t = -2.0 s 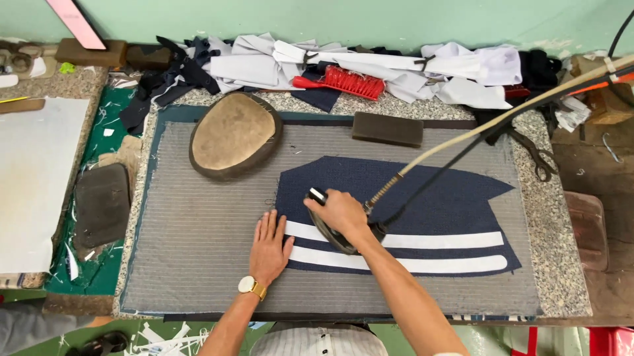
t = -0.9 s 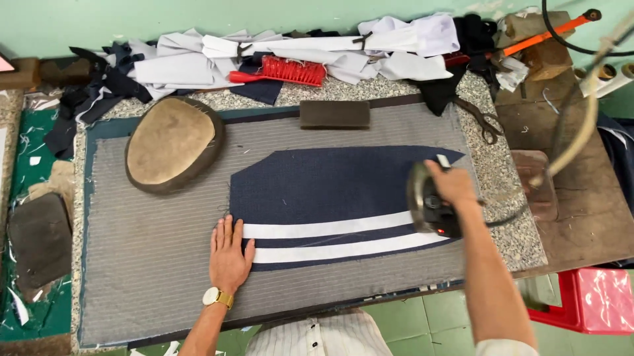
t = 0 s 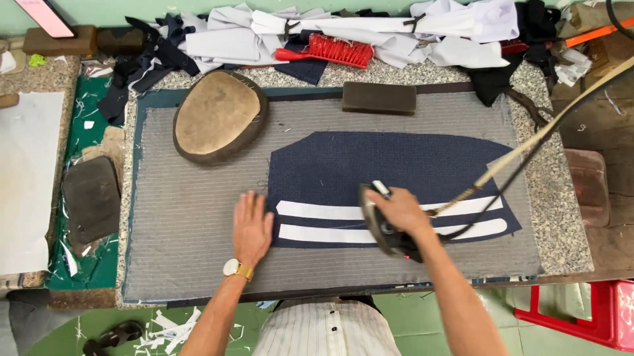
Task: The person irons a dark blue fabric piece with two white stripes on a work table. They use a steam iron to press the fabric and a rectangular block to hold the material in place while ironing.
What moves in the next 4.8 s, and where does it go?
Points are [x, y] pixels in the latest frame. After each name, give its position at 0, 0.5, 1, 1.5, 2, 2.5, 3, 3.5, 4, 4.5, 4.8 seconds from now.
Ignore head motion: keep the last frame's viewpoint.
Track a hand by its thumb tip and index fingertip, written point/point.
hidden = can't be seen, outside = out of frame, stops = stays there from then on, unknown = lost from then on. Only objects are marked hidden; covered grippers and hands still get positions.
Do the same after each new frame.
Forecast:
black steam iron: [390, 225] [298, 226] [315, 227] [451, 222] [516, 215] [425, 222] [305, 225] [362, 233] [511, 223] [516, 223] [446, 224]
left hand: [272, 214]/[264, 197] [232, 213]/[227, 197] stops
right hand: [360, 198]/[376, 209] [257, 207]/[278, 212] [273, 217]/[290, 222] [440, 189]/[461, 203] [516, 175]/[529, 200] [400, 197]/[415, 205] [259, 215]/[281, 213] [321, 218]/[338, 222] [511, 185]/[519, 206] [514, 188]/[522, 208] [428, 201]/[445, 214]

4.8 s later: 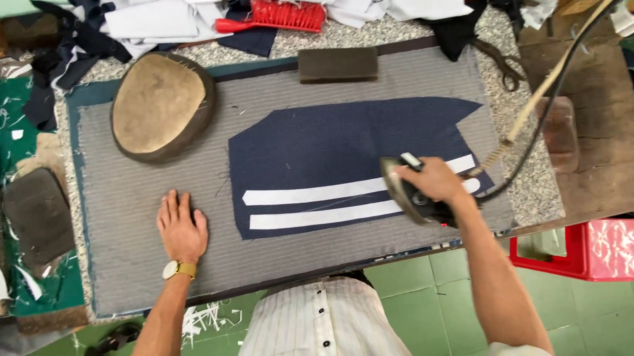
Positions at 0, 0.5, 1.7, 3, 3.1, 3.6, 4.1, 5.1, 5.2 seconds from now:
black steam iron: [416, 194] [272, 217] [412, 205] [347, 203] [320, 208] [262, 215] [349, 211] [489, 174] [481, 176]
right hand: [396, 173]/[415, 184] [222, 208]/[244, 210] [385, 196]/[402, 199] [310, 195]/[332, 198] [279, 203]/[299, 205] [209, 218]/[238, 211] [308, 200]/[326, 199] [479, 134]/[496, 159] [470, 142]/[479, 160]

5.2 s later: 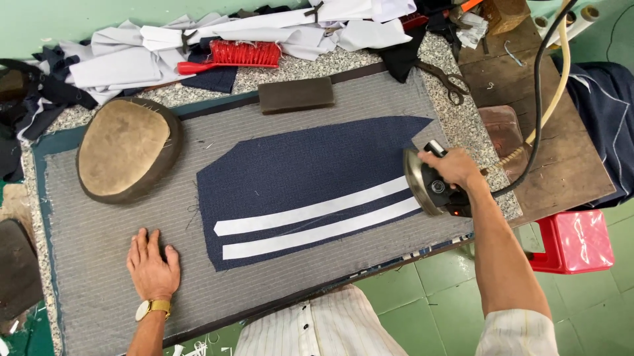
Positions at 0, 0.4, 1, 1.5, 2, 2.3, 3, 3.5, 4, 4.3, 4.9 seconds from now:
black steam iron: [436, 185] [350, 213] [244, 244] [359, 209] [433, 181] [431, 179] [256, 233] [270, 172] [409, 163] [424, 171] [276, 239]
right hand: [421, 154]/[433, 170] [316, 199]/[339, 209] [194, 253]/[218, 239] [336, 187]/[350, 203] [419, 145]/[434, 163] [415, 144]/[434, 163] [205, 232]/[233, 221] [232, 149]/[261, 152] [399, 124]/[417, 142] [417, 137]/[424, 153] [229, 240]/[252, 231]

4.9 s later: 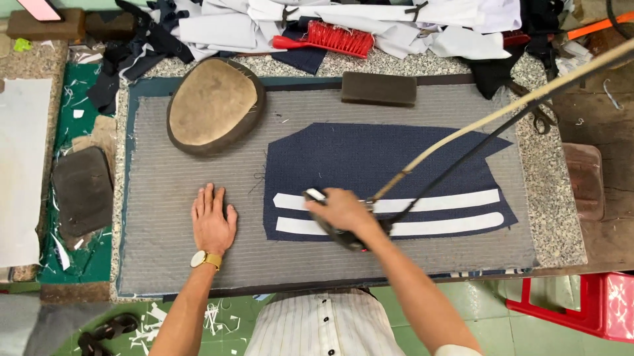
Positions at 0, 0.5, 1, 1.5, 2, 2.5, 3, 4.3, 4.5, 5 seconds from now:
black steam iron: [343, 222] [300, 220] [420, 222] [517, 210] [516, 210] [379, 216] [310, 215] [521, 201] [505, 207] [356, 216]
right hand: [301, 210]/[318, 208] [257, 208]/[279, 203] [402, 191]/[418, 199] [517, 171]/[527, 192] [505, 174]/[528, 198] [350, 194]/[359, 201] [265, 204]/[287, 203] [521, 163]/[532, 187] [487, 176]/[501, 193] [321, 203]/[335, 205]

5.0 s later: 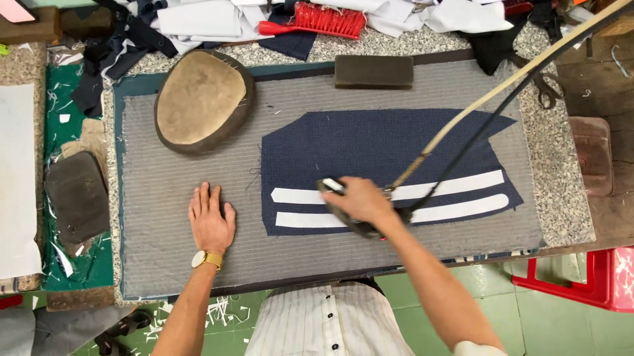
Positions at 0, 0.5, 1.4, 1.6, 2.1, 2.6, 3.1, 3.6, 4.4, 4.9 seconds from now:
black steam iron: [357, 210] [285, 211] [406, 202] [461, 190] [501, 186] [500, 192] [411, 215] [389, 223] [513, 192] [470, 206]
dark rectangular block: [373, 71] [373, 71] [373, 71] [377, 72] [387, 106] [378, 200] [266, 172] stops
left hand: [229, 204]/[219, 187] [227, 205]/[218, 188] [342, 127]/[335, 95] [372, 102]/[370, 61] [394, 128]/[389, 98] [392, 220]/[385, 194] [283, 190]/[269, 168] [278, 187]/[265, 163] stops
right hand: [319, 200]/[334, 200] [247, 184]/[265, 186] [382, 180]/[394, 182] [452, 164]/[461, 171] [489, 157]/[500, 168] [486, 161]/[500, 179] [374, 208]/[383, 206] [356, 209]/[368, 208] [514, 155]/[522, 171] [445, 192]/[452, 195]

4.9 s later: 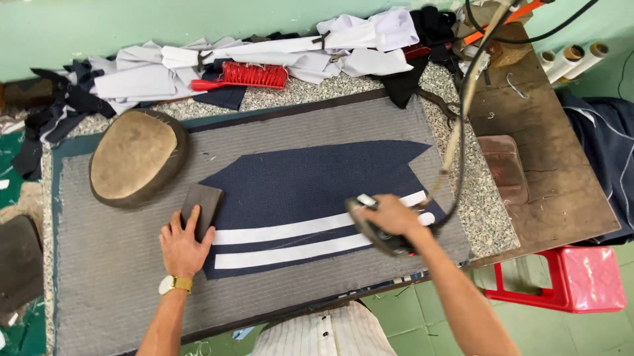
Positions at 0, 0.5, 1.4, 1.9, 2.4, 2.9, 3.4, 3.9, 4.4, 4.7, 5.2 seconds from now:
black steam iron: [382, 227] [292, 213] [446, 207] [362, 231] [237, 257] [254, 258] [370, 226] [442, 203] [445, 205] [400, 219] [323, 239]
dark rectangular block: [199, 214] [196, 212] [201, 210] [197, 211] [149, 231] [151, 229] [223, 226] [228, 223] [228, 223] [226, 224] [222, 225]
left hand: [214, 228]/[197, 207] [212, 227]/[195, 206] [214, 228]/[197, 205] [213, 227]/[196, 206] [167, 246]/[148, 225] [168, 245]/[148, 225] [233, 244]/[217, 221] stops
right hand: [357, 217]/[369, 219] [256, 196]/[275, 197] [434, 174]/[452, 194] [332, 223]/[350, 226] [187, 260]/[212, 254] [210, 261]/[230, 256] [351, 197]/[371, 211] [431, 170]/[450, 173] [426, 175]/[443, 191] [375, 203]/[386, 210] [279, 226]/[304, 224]

